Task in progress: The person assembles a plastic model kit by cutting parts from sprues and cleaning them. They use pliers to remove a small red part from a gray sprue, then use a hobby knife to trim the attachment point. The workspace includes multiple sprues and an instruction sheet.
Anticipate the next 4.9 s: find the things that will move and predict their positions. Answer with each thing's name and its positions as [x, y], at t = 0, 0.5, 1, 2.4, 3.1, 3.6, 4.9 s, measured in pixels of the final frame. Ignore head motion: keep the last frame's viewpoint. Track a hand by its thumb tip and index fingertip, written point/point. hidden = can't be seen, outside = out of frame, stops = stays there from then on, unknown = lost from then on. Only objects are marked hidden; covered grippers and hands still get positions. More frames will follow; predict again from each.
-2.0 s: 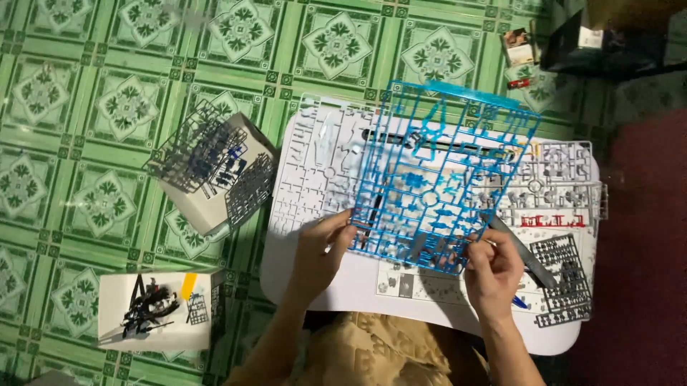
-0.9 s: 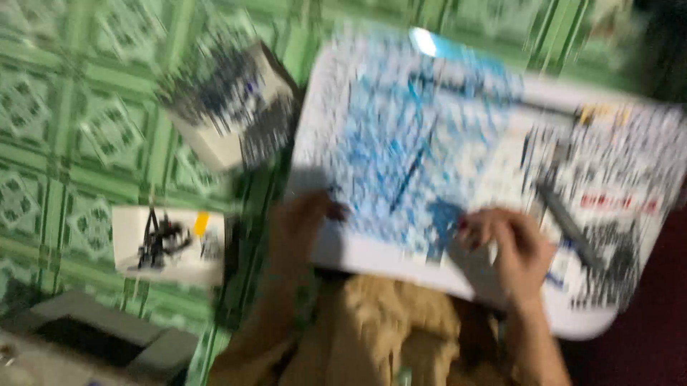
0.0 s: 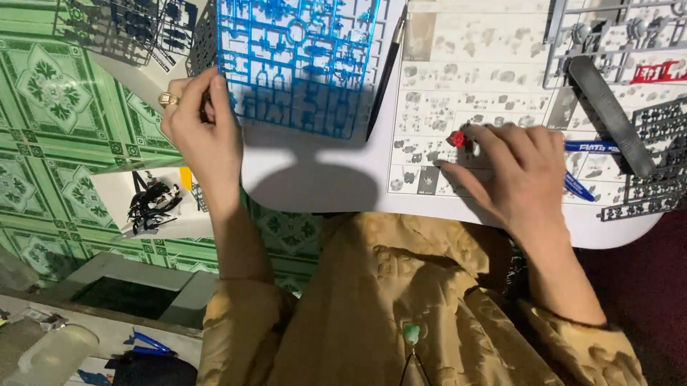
translucent blue sprue: [297, 43] [300, 26] [290, 19] stops
small red model part: [457, 139] [484, 134] [498, 108] [499, 109] [486, 134] [496, 145] [516, 125]
blue-handled nippers: [574, 161] [574, 161] [574, 161] [585, 167] [578, 151] [552, 169] hidden
left hand: [217, 78]/[224, 73] [213, 82]/[213, 67] [383, 177]/[377, 183] [462, 182]/[465, 175] [457, 185]/[463, 174] [463, 186]/[465, 175] [460, 176]/[467, 165]
right hand: [446, 165]/[475, 131] [487, 143]/[492, 126] [498, 120]/[512, 100] [557, 158]/[556, 136] [485, 141]/[490, 127] [534, 164]/[592, 112] [526, 130]/[528, 115]

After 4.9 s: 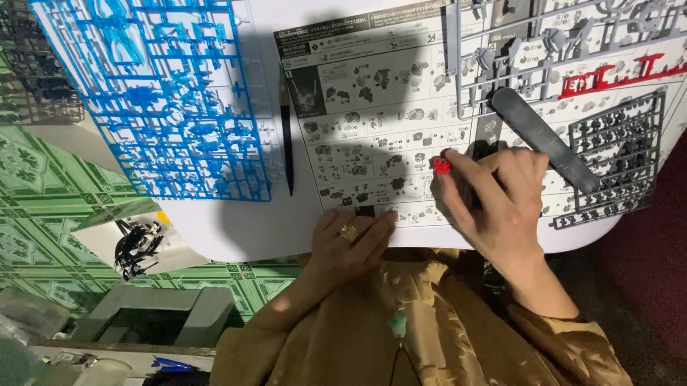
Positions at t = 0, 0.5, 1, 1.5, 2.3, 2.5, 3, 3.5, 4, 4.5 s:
small red model part: [441, 166] [458, 106] [437, 104] stops
gray sanding stick: [544, 139] [544, 139] [544, 139] [544, 139] [544, 139] [544, 139] [544, 139] [545, 126] [542, 164] [549, 164]
gray sprue with red and yellow sections: [564, 45] [564, 45] [564, 45] [564, 45] [564, 45] [564, 45] [564, 45] [564, 45] [564, 45] outside
small black sprue: [612, 159] [612, 159] [612, 159] [612, 159] [616, 174] stops
left hand: [392, 226]/[396, 215] [390, 230]/[390, 216] [389, 233]/[390, 221] [390, 232]/[389, 231] [395, 232]/[392, 234] [395, 233]/[393, 232] [395, 235]/[393, 231] [393, 240]/[383, 249] [395, 240]/[394, 239] [399, 238]/[394, 245]
right hand: [451, 171]/[449, 157] [462, 110]/[464, 96] [509, 134]/[532, 104] [454, 217]/[512, 179] [583, 210]/[664, 173] [574, 210]/[664, 171] [611, 190]/[676, 159] [555, 170]/[598, 129] [572, 194]/[601, 162] outside

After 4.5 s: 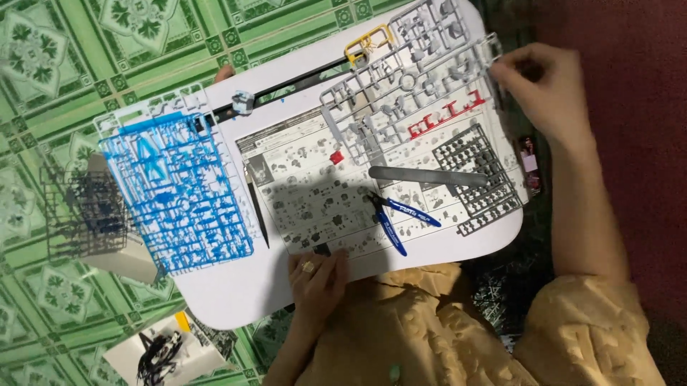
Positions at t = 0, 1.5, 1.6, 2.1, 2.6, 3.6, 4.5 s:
blue-handled nippers: [394, 217] [394, 217] [394, 217] [389, 208] [402, 212] [431, 207] [442, 200]
gray sprue with red and yellow sections: [408, 86] [250, 215] [203, 238] [206, 247] [225, 229] [326, 198] [344, 174]
left hand: [342, 251]/[341, 259] [208, 258]/[218, 242] [183, 282]/[190, 273] [179, 291]/[188, 277] [203, 263]/[215, 256] [252, 236]/[286, 218] [275, 267]/[285, 250]
right hand: [496, 66]/[496, 64] [327, 282]/[332, 252] [334, 278]/[332, 244] [385, 229]/[396, 197] [403, 219]/[400, 194] [407, 227]/[422, 221] [415, 217]/[419, 204]

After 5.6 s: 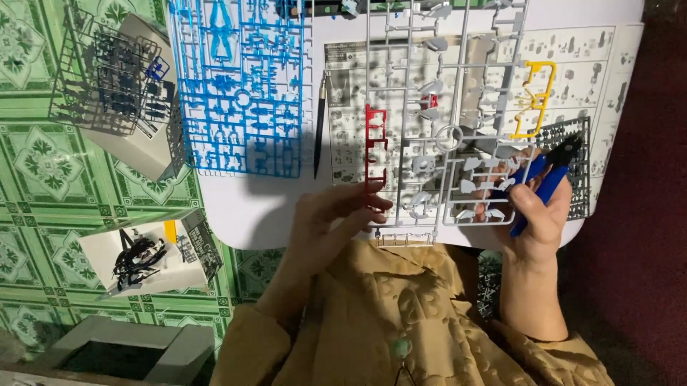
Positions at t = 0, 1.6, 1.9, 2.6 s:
blue-handled nippers: [545, 180] [535, 191] [535, 195] [549, 200]
gray sprue with red and yellow sections: [445, 113] [445, 139] [452, 136] [467, 134]
left hand: [373, 214]/[376, 185] [148, 367]/[156, 368] unknown
right hand: [513, 188]/[513, 163] [502, 202]/[508, 178] [508, 206]/[512, 181] [522, 211]/[528, 176]

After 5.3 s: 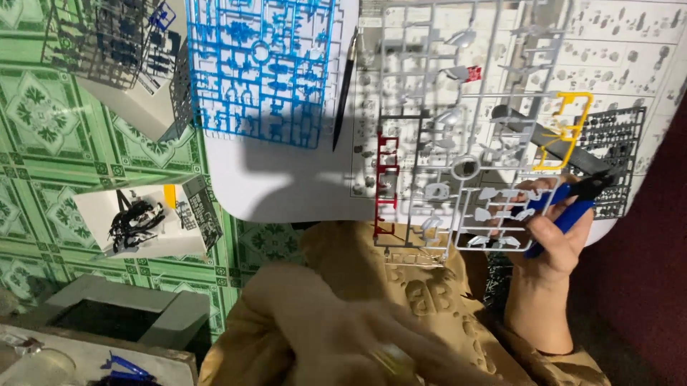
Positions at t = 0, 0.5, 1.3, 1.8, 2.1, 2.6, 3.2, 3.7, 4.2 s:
blue-handled nippers: [569, 209] [568, 205] [570, 194] [573, 196] [571, 204] [569, 206] [573, 202] [583, 190] [593, 185]
gray sprue with red and yellow sections: [467, 129] [467, 130] [473, 131] [478, 133] [481, 139] [480, 142] [478, 143] [486, 133] [504, 125]
right hand: [538, 220]/[561, 181] [538, 219]/[560, 181] [539, 209]/[551, 170] [540, 212]/[552, 170] [543, 216]/[565, 165] [546, 218]/[564, 174] [546, 216]/[565, 171] [555, 208]/[577, 152] [566, 199]/[578, 156]

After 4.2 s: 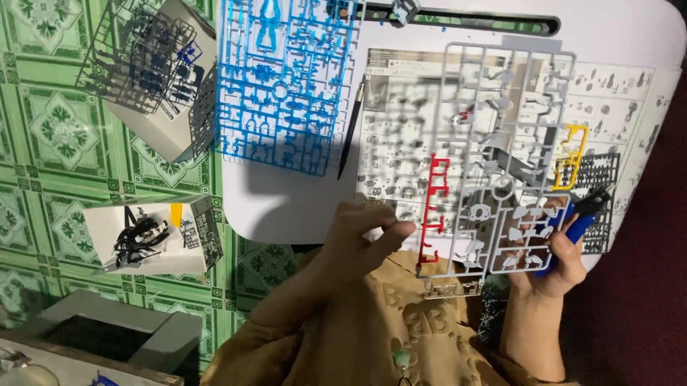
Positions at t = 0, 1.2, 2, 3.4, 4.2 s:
blue-handled nippers: [576, 223] [580, 214] [586, 196] [590, 200] [599, 209]
gray sprue with red and yellow sections: [497, 166] [504, 153] [453, 113] [478, 131] [480, 135]
left hand: [410, 226]/[379, 243] [415, 232]/[388, 248] [374, 172]/[380, 171] [399, 189]/[417, 185] [357, 266]/[356, 256]
right hand: [554, 235]/[563, 196] [561, 225]/[564, 196] [564, 192]/[567, 175] [552, 199]/[567, 171] [564, 207]/[575, 177]

